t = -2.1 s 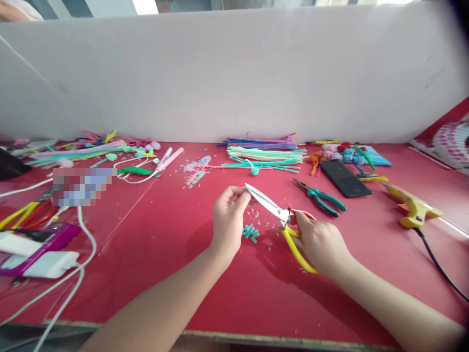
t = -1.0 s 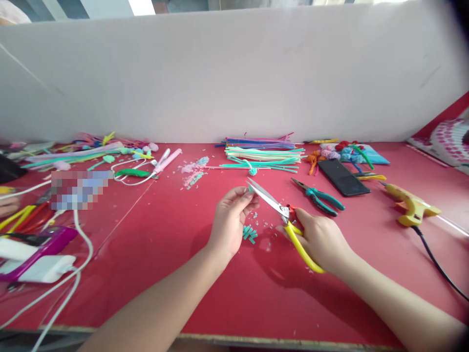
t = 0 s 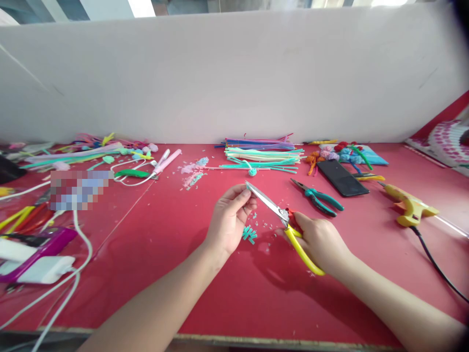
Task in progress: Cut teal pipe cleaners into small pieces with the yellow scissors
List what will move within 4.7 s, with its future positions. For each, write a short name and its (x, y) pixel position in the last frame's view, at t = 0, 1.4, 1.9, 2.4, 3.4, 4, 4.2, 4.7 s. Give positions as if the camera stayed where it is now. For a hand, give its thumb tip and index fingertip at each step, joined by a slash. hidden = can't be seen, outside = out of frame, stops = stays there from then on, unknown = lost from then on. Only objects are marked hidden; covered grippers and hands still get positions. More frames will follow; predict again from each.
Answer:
yellow-handled scissors: (285, 218) (303, 208) (297, 206) (294, 206) (292, 224) (292, 215) (288, 213) (286, 217)
small teal pipe cleaner piece: (248, 188) (285, 223) hidden hidden hidden hidden hidden hidden
small teal pipe cleaner piece: hidden hidden hidden hidden (280, 232) (270, 207) (256, 193) (249, 190)
left hand: (250, 195)/(250, 190) (282, 224)/(285, 233) (253, 206)/(253, 207) (253, 231)/(257, 235) (285, 234)/(281, 228) (272, 214)/(271, 214) (257, 200)/(257, 199) (251, 196)/(253, 193)
right hand: (286, 231)/(298, 233) (293, 222)/(295, 225) (301, 212)/(308, 219) (300, 216)/(302, 215) (290, 238)/(288, 239) (290, 229)/(300, 231) (289, 228)/(301, 228) (287, 229)/(297, 226)

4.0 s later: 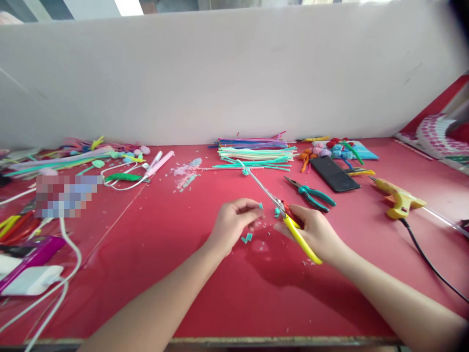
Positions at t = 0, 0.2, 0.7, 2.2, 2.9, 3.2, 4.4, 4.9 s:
yellow-handled scissors: (284, 213) (281, 211) (278, 215) (278, 216) (294, 211) (294, 213) (278, 216) (278, 217)
small teal pipe cleaner piece: (261, 206) (246, 193) (239, 190) (238, 190) (273, 217) (275, 224) (238, 192) (239, 191)
left hand: (263, 213)/(263, 214) (248, 200)/(248, 199) (241, 197)/(243, 194) (240, 196)/(242, 194) (271, 217)/(274, 227) (276, 229)/(277, 233) (241, 199)/(243, 197) (241, 198)/(243, 195)
right hand: (282, 228)/(292, 229) (282, 226)/(294, 226) (280, 228)/(290, 224) (280, 228)/(293, 227) (282, 222)/(281, 223) (280, 225)/(283, 229) (279, 228)/(290, 224) (279, 228)/(292, 227)

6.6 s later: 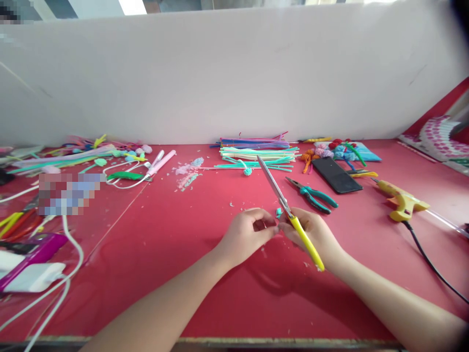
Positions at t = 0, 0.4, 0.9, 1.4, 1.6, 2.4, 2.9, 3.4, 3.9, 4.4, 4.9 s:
yellow-handled scissors: (290, 215) (287, 214) (278, 217) (279, 216) (279, 216) (282, 212) (286, 216) (296, 215) (291, 219) (280, 215) (280, 215)
small teal pipe cleaner piece: (278, 226) (267, 209) (242, 192) (240, 192) (241, 191) (248, 195) (274, 223) (276, 225) (274, 221) (242, 192) (241, 190)
left hand: (278, 229)/(277, 230) (268, 216)/(267, 218) (244, 199)/(246, 196) (243, 199)/(245, 196) (243, 198)/(246, 196) (248, 199)/(251, 200) (276, 227)/(276, 234) (275, 228)/(276, 235) (274, 223)/(273, 229) (246, 198)/(249, 197) (245, 197)/(248, 195)

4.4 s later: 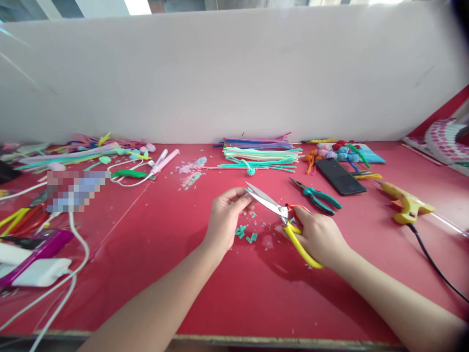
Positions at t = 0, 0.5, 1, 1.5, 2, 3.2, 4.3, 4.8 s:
yellow-handled scissors: (284, 215) (284, 215) (284, 215) (291, 212) (294, 211) (294, 202) (296, 213) (291, 219)
small teal pipe cleaner piece: (248, 191) (247, 190) (247, 190) (262, 202) (282, 224) hidden hidden hidden
small teal pipe cleaner piece: hidden hidden hidden hidden hidden (255, 234) (280, 229) (278, 227)
left hand: (251, 197)/(254, 196) (251, 196)/(254, 194) (250, 196)/(254, 193) (262, 207)/(261, 209) (277, 229)/(279, 233) (254, 234)/(260, 237) (272, 217)/(273, 216) (281, 232)/(280, 234)
right hand: (285, 228)/(296, 223) (285, 228)/(296, 226) (287, 228)/(300, 227) (286, 222)/(296, 228) (287, 224)/(290, 229) (299, 213)/(307, 216) (289, 230)/(292, 233) (287, 229)/(290, 233)

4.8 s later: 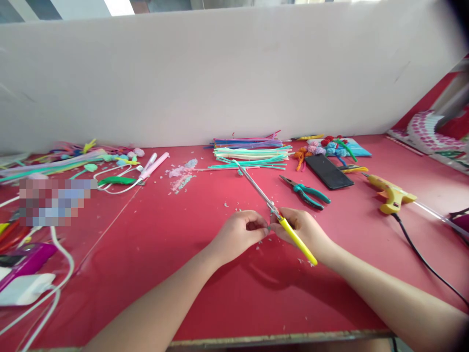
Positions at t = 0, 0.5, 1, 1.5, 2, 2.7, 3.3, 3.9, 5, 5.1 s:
yellow-handled scissors: (279, 217) (275, 212) (271, 215) (271, 215) (272, 216) (274, 212) (288, 209) (273, 212) stops
small teal pipe cleaner piece: (267, 227) (242, 196) (234, 193) (234, 192) (234, 192) (236, 193) (270, 222) (242, 196) (234, 193) (234, 193)
left hand: (269, 231)/(269, 233) (243, 203)/(242, 201) (235, 200)/(235, 198) (235, 200)/(236, 198) (234, 200)/(236, 197) (238, 201)/(240, 199) (268, 224)/(271, 232) (244, 202)/(244, 201) (237, 200)/(237, 197) (237, 199)/(237, 197)
right hand: (276, 228)/(279, 231) (276, 226)/(287, 226) (273, 227)/(282, 222) (273, 228)/(284, 223) (273, 227)/(285, 223) (275, 224)/(289, 226) (275, 223)/(278, 226) (274, 226)/(285, 224) stops

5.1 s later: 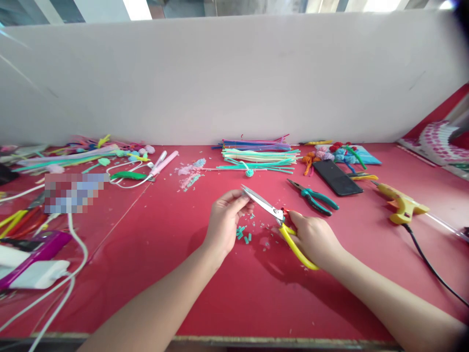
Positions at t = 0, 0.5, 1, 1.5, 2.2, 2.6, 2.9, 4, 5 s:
yellow-handled scissors: (280, 217) (283, 215) (297, 212) (284, 216) (279, 218) (280, 217) (280, 217) (297, 210) (292, 216)
small teal pipe cleaner piece: (245, 193) (247, 194) (278, 224) (271, 214) (244, 192) (244, 192) (244, 192) (280, 225) (278, 227)
left hand: (248, 199)/(248, 197) (249, 200)/(251, 198) (277, 223)/(279, 231) (271, 218)/(270, 221) (246, 200)/(246, 198) (246, 199)/(247, 197) (246, 199)/(246, 197) (279, 226)/(283, 234) (279, 227)/(277, 231)

